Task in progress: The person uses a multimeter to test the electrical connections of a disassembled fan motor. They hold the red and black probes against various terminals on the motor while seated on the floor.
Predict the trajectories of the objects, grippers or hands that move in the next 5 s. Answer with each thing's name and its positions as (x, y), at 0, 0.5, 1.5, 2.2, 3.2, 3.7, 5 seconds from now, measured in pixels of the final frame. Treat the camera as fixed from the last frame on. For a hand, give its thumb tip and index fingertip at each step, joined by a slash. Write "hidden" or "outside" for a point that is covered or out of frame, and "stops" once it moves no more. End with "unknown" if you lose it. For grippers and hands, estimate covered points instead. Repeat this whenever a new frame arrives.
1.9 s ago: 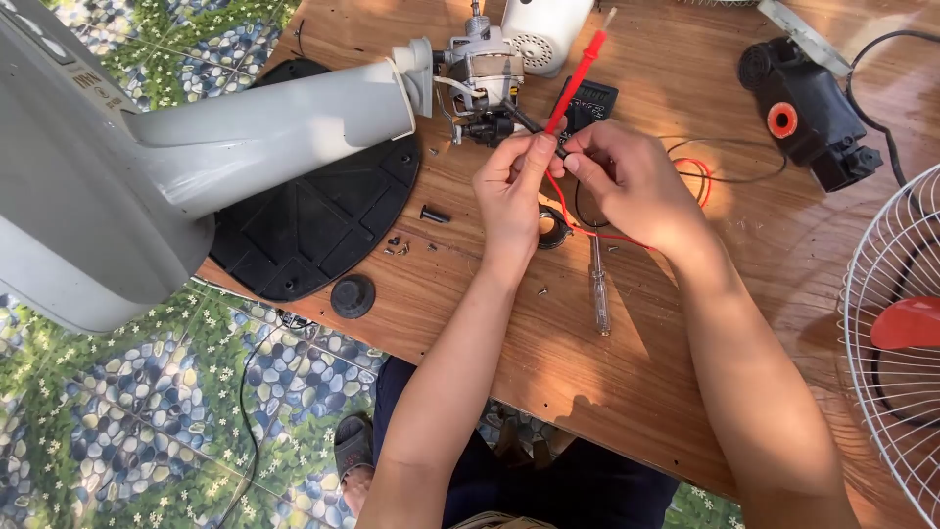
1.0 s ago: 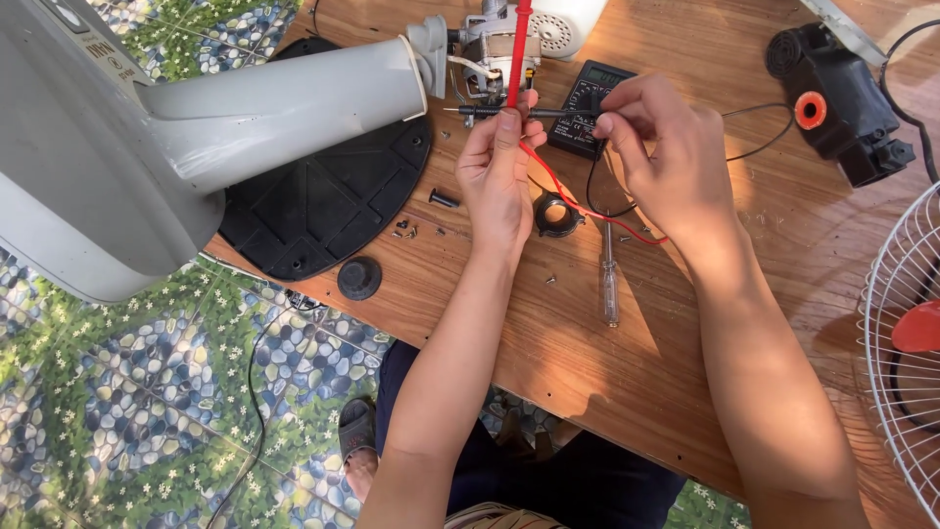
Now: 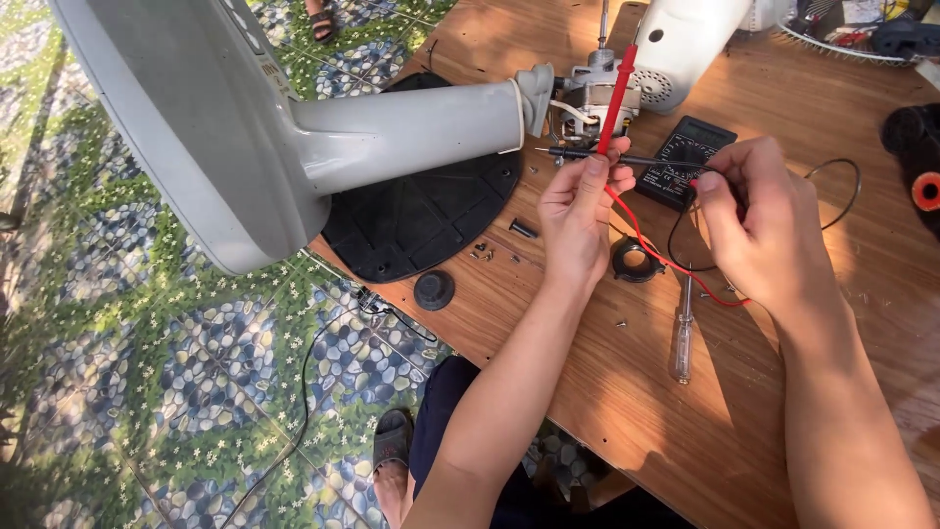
red multimeter probe: (615, 103) (639, 109) (661, 116) (642, 122) (751, 152) (745, 150) (740, 151)
black multimeter probe: (624, 159) (630, 163) (626, 166) (878, 98) (719, 129) (717, 123) (705, 130)
left hand: (600, 163)/(604, 165) (616, 167)/(620, 170) (629, 172)/(636, 169) (621, 168)/(628, 171) (697, 200)/(709, 183) (686, 200)/(679, 185) (692, 206)/(687, 186)
right hand: (712, 181)/(718, 178) (697, 175)/(702, 170) (675, 175)/(656, 163) (918, 129)/(851, 143) (781, 144)/(734, 153) (783, 140)/(737, 152) (773, 139)/(725, 153)

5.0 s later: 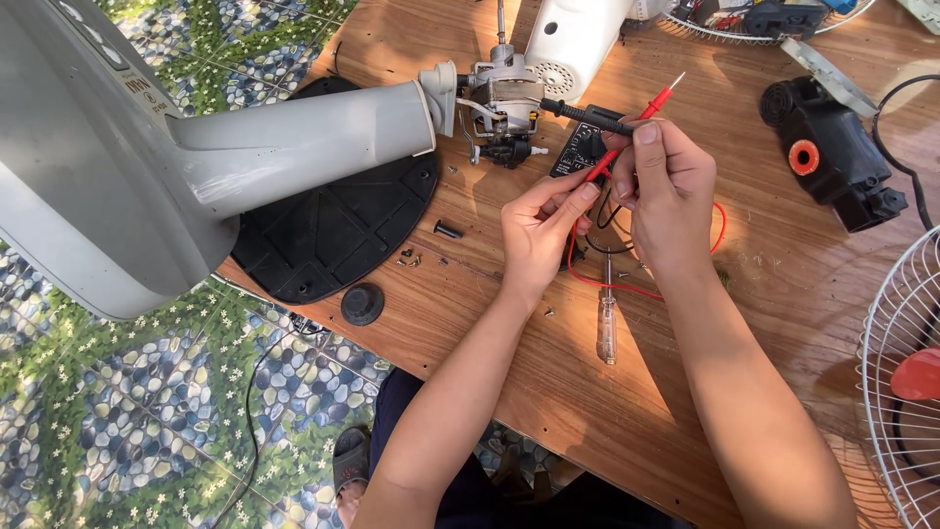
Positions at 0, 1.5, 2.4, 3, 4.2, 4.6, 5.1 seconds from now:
red multimeter probe: (629, 135) (561, 110) (564, 110) (519, 72) (486, 115) stops
black multimeter probe: (590, 118) (567, 155) (556, 157) (667, 80) (567, 91) (596, 69) (585, 76)
left hand: (593, 191)/(587, 173) (533, 164)/(534, 153) (535, 164)/(536, 154) (491, 130)/(487, 114) (467, 127)/(453, 143) (474, 137)/(465, 159) (476, 139)/(460, 152)
right hand: (650, 122)/(612, 139) (620, 154)/(620, 151) (605, 162)/(602, 150) (721, 91)/(725, 102) (598, 86)/(613, 97) (630, 63)/(646, 76) (620, 70)/(632, 85)

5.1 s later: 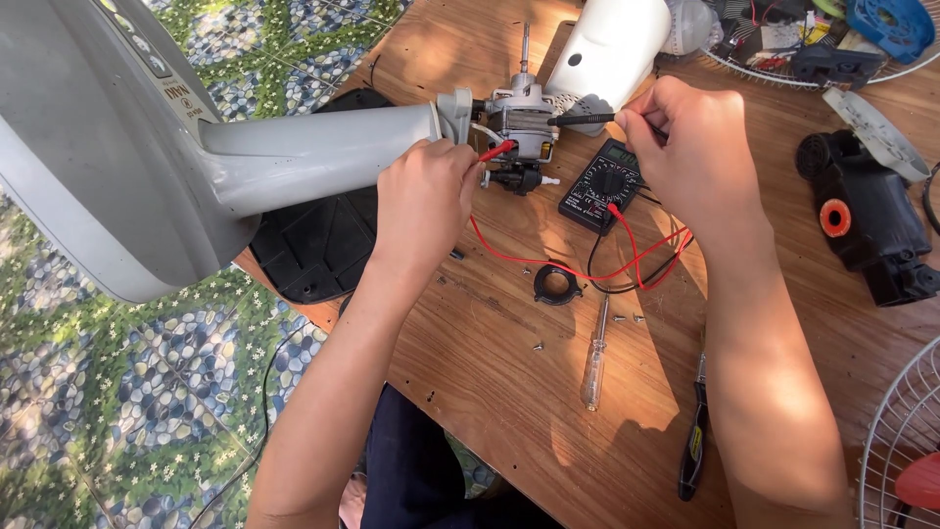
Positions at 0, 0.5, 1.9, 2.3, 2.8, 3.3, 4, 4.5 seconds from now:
red multimeter probe: (492, 153) (489, 155) (473, 175) (454, 172) (455, 171) (442, 180) (456, 168) (455, 169)
black multimeter probe: (590, 119) (591, 116) (546, 120) (540, 137) (525, 142) (582, 104) (590, 99) (572, 108)
left hand: (477, 170)/(458, 182) (472, 170)/(454, 183) (460, 196)/(459, 191) (440, 197)/(439, 190) (442, 197)/(439, 192) (427, 197)/(429, 199) (436, 192)/(437, 189) (437, 192)/(437, 190)
right hand: (627, 115)/(638, 133) (630, 112)/(644, 129) (580, 122)/(586, 124) (574, 136)/(583, 142) (548, 149)/(560, 152) (620, 99)/(628, 110) (632, 95)/(638, 111) (607, 108)/(615, 119)

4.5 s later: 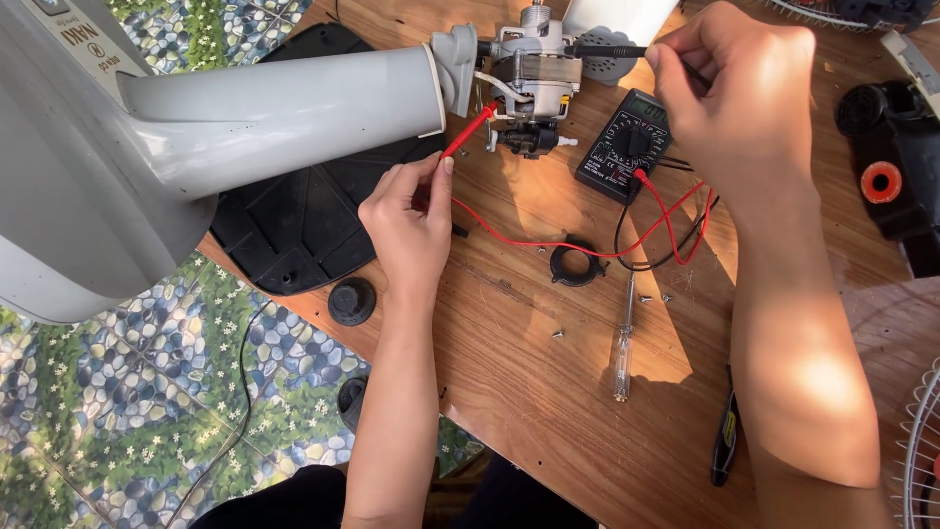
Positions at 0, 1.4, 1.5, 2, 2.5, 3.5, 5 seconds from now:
black multimeter probe: (614, 51) (605, 61) (606, 60) (575, 91) (560, 102) (631, 89) (606, 93)
right hand: (660, 51)/(669, 66) (644, 67)/(647, 76) (645, 65)/(647, 76) (610, 100)/(622, 104) (595, 112)/(610, 116) (677, 80)/(680, 90) (646, 93)/(647, 100)

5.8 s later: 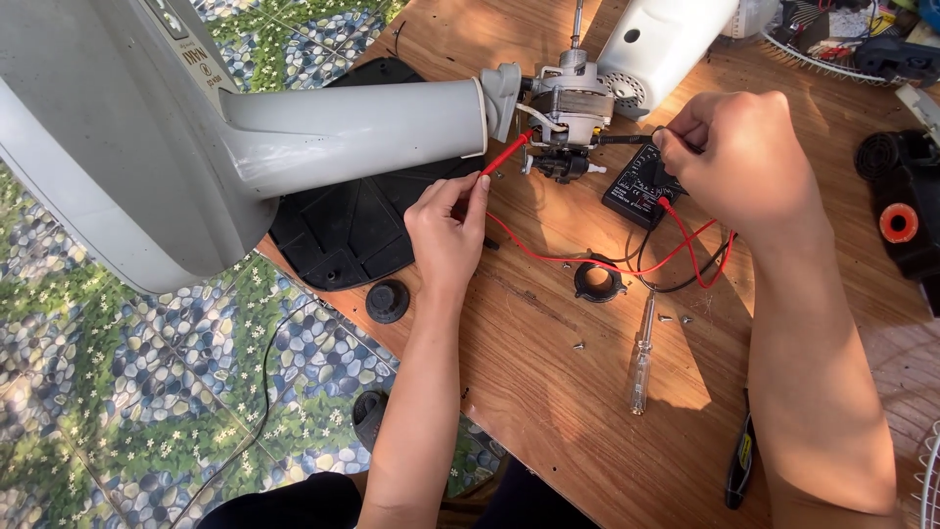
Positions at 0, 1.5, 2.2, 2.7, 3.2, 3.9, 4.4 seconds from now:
black multimeter probe: (629, 140) (642, 142) (633, 146) (647, 133) (646, 133) (644, 135) (653, 132)
right hand: (666, 142)/(671, 154) (685, 149)/(691, 169) (680, 150)/(685, 168) (697, 143)/(698, 162) stops

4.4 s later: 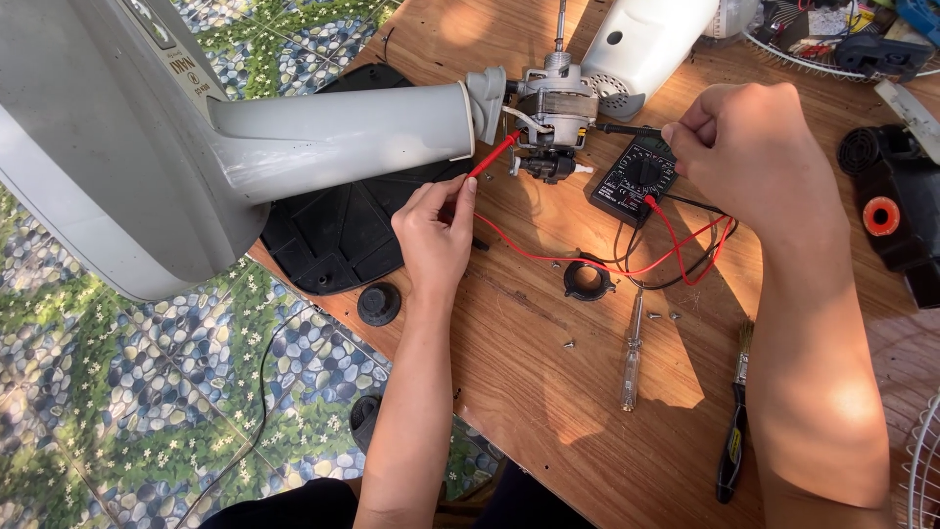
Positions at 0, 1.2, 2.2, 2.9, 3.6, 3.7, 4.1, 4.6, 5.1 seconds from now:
black multimeter probe: (636, 131) (625, 140) (641, 135) (633, 134) (630, 145) (625, 152) (619, 154) (611, 152) (603, 163)
right hand: (678, 135)/(682, 160) (666, 140)/(671, 165) (678, 130)/(682, 147) (672, 128)/(675, 148) (669, 152)/(667, 161) (661, 158)/(660, 167) (657, 165)/(651, 174) (643, 161)/(635, 168) (630, 182)/(626, 191)

